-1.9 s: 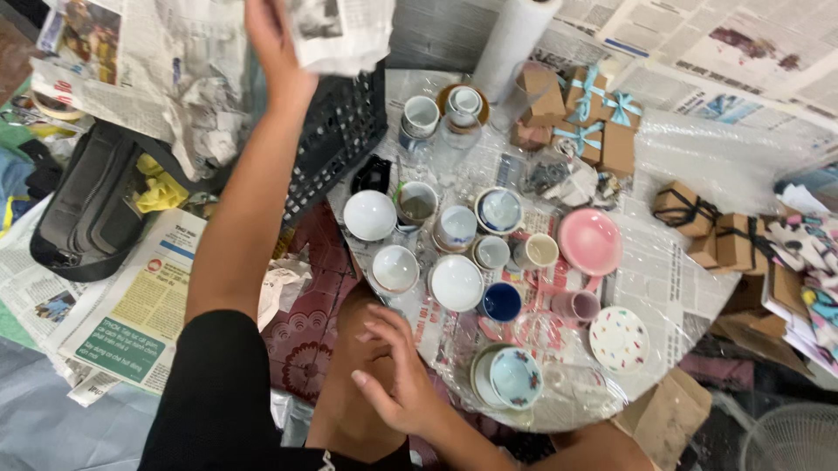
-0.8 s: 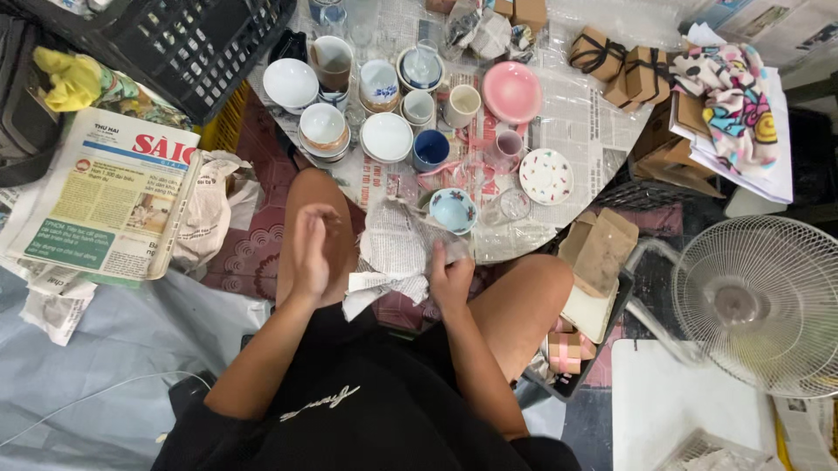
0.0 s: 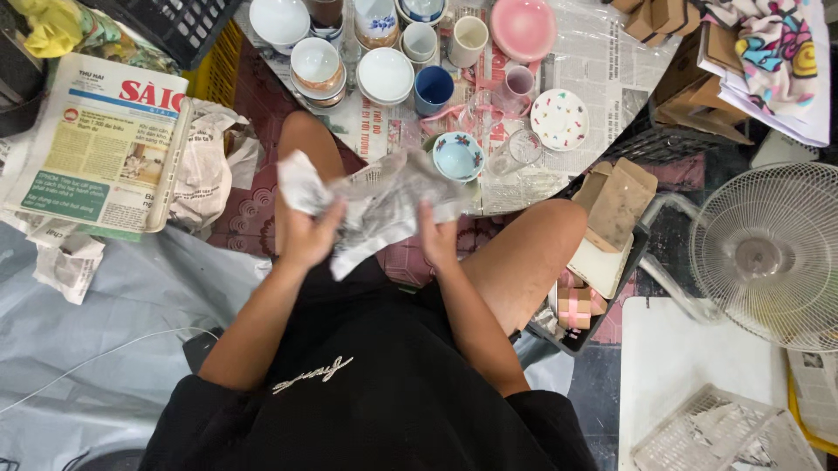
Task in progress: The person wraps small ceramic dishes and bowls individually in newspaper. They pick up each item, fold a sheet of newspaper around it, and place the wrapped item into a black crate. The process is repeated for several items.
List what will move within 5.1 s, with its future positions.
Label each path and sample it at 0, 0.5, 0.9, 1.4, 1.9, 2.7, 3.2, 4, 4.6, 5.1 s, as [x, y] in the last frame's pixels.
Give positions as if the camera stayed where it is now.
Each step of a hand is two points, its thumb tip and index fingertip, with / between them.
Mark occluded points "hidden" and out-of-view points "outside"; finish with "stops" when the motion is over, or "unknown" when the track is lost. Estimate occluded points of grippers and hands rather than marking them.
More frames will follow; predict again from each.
torn black-and-white newspaper sheet: [377, 209] [340, 203] [343, 224] [336, 222] [342, 220] [334, 223] [335, 224] [349, 216] [360, 223] [336, 226]
small light-blue floral bowl: [457, 156] [457, 156] [457, 156] [457, 156] [467, 148] [346, 177] [333, 204] [335, 211] stops
left hand: [341, 201]/[338, 181] [267, 178]/[239, 162] [362, 239]/[350, 198] [363, 239]/[356, 202] [364, 238]/[357, 204] [365, 247]/[364, 229] [274, 193]/[268, 183] [324, 233]/[324, 219] [338, 237]/[327, 224] [331, 230]/[330, 207]
right hand: [423, 205]/[421, 198] [404, 192]/[404, 187] [384, 204]/[393, 191] [429, 182]/[434, 173] [441, 179]/[444, 171] [360, 230]/[355, 219] [350, 252]/[349, 245] [350, 261]/[352, 252] [386, 200]/[390, 191] [343, 229]/[342, 205]

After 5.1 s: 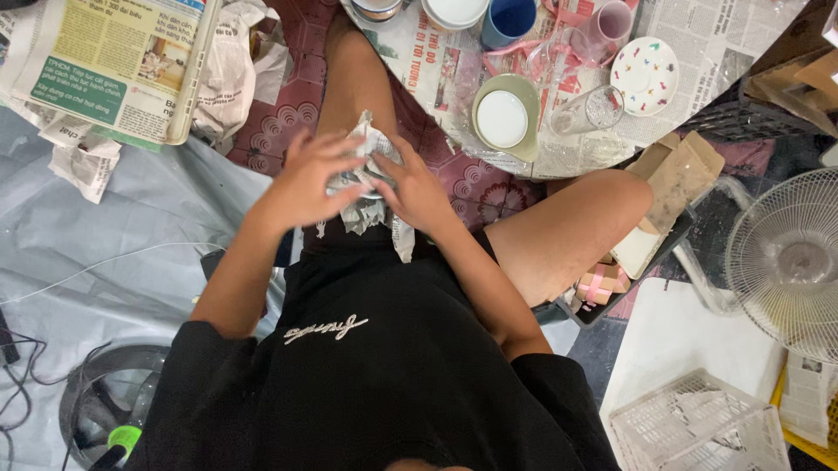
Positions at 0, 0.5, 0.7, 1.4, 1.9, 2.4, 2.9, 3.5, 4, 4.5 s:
torn black-and-white newspaper sheet: [369, 183] [364, 181] [368, 181] [363, 184] [361, 180] [359, 174] [356, 176] [353, 178] [347, 177] [341, 177]
small light-blue floral bowl: [368, 166] [366, 170] [368, 169] [366, 169] [365, 167] [360, 169] [362, 168] [362, 170] [353, 174] [356, 174]
left hand: [362, 185]/[363, 158] [369, 151]/[373, 128] [370, 149]/[372, 132] [370, 149]/[373, 132] [369, 148]/[370, 131] [369, 151]/[374, 133] [369, 149]/[372, 131] [367, 150]/[372, 133] [322, 152]/[335, 133] [332, 225]/[316, 224]
right hand: [374, 183]/[375, 155] [375, 190]/[367, 166] [420, 183]/[402, 152] [402, 212]/[389, 191] [387, 213]/[373, 203] [368, 180]/[395, 158] [364, 211]/[359, 178] [366, 210]/[351, 182] [386, 227]/[350, 191] [367, 211]/[351, 192]

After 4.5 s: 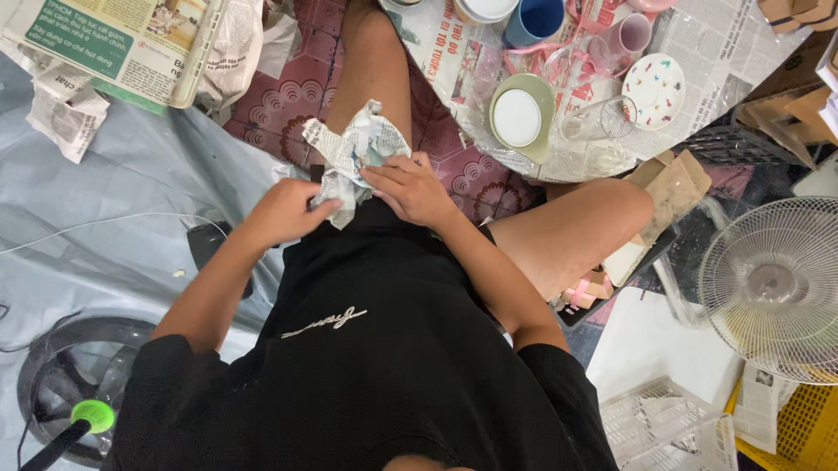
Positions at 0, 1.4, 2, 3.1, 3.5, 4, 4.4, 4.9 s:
torn black-and-white newspaper sheet: [356, 157] [374, 144] [377, 147] [505, 138] [611, 45] outside outside outside
left hand: [340, 205]/[323, 204] [369, 194]/[372, 171] [372, 192]/[379, 104] [489, 176]/[544, 101] [598, 60]/[608, 20] [617, 65]/outside [612, 75]/[658, 24] [611, 79]/[659, 33]
right hand: [376, 194]/[363, 173] [387, 184]/[376, 168] [386, 185]/[370, 171] [482, 189]/[518, 156] [614, 79]/[639, 56] outside outside outside

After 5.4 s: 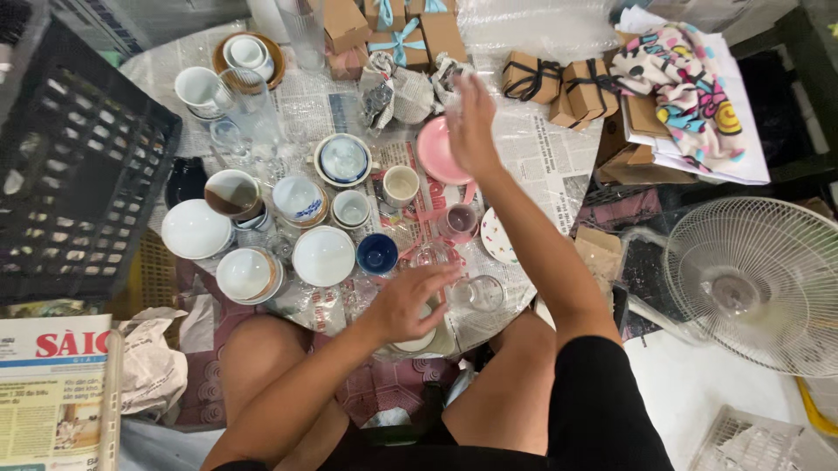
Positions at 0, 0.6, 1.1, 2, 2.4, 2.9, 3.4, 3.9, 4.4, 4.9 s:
newspaper sheet with red and blue masthead: hidden hidden hidden outside outside [193, 270] [389, 377] [386, 368] [381, 385] [397, 366]
left hand: [445, 305]/[454, 273] [293, 360]/[283, 335] outside outside outside [197, 343]/[192, 346] outside/[377, 445] [361, 382]/[342, 362] [352, 381]/[329, 366] [344, 381]/[317, 367]
right hand: [448, 114]/[454, 83] [352, 344]/[330, 292] outside/[197, 417] [192, 453]/[180, 388] [203, 447]/[193, 383] [306, 403]/[309, 331] [415, 369]/[416, 335] [419, 372]/[417, 353] [433, 357]/[435, 347] [507, 340]/[496, 339]

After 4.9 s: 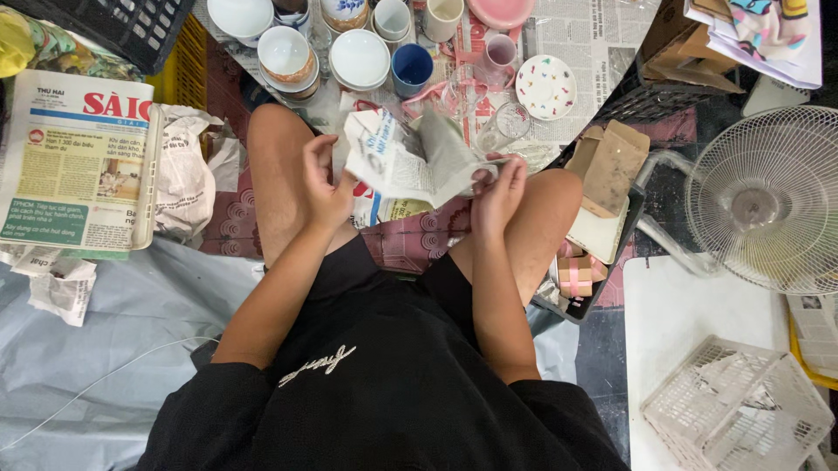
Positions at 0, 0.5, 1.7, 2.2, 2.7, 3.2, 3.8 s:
newspaper sheet with red and blue masthead: [406, 164] [389, 182] [296, 183] [280, 200] [302, 193] [297, 207] [308, 194]
left hand: [355, 161]/[333, 139] [280, 160]/[254, 133] [316, 207]/[306, 160] [300, 220]/[292, 203] [327, 201]/[320, 156] [324, 213]/[319, 191] [342, 195]/[335, 158]
right hand: [513, 162]/[503, 162] [548, 174]/[526, 174] [406, 176]/[397, 179] [377, 222]/[383, 203] [396, 185]/[393, 186] [367, 200]/[375, 174] [408, 164]/[436, 121]

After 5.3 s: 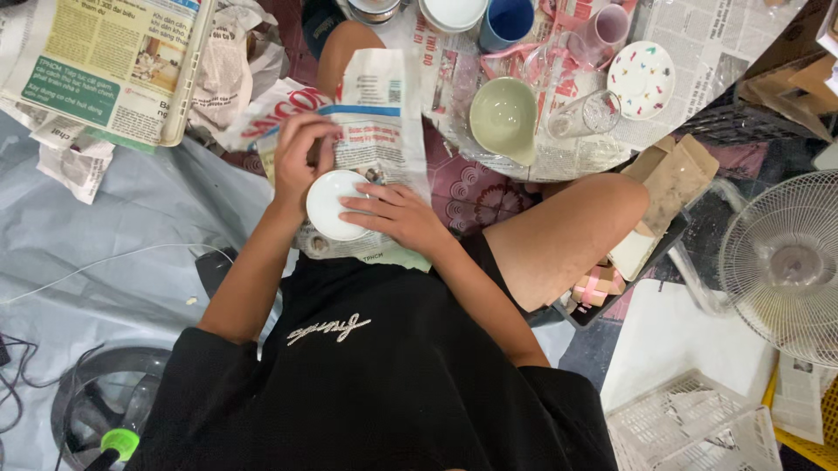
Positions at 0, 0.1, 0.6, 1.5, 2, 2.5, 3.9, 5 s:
newspaper sheet with red and blue masthead: [356, 157] [354, 157] [355, 167] [358, 176] [353, 173] [363, 180] [345, 193] [363, 197]
small white dish: [342, 204] [352, 190] [370, 147] [354, 159] hidden hidden hidden hidden
left hand: [328, 135]/[333, 126] [324, 149]/[331, 136] [377, 210]/[383, 193] [295, 182]/[293, 169] [358, 218]/[354, 178] [368, 224]/[365, 177] [335, 155]/[354, 154] [354, 189]/[356, 162]
right hand: [373, 223]/[346, 211] [384, 213]/[357, 198] [396, 183]/[370, 162] [380, 187]/[347, 175] [372, 196]/[365, 182] [431, 154]/[483, 128] [355, 230]/[361, 187] [402, 205]/[397, 188]

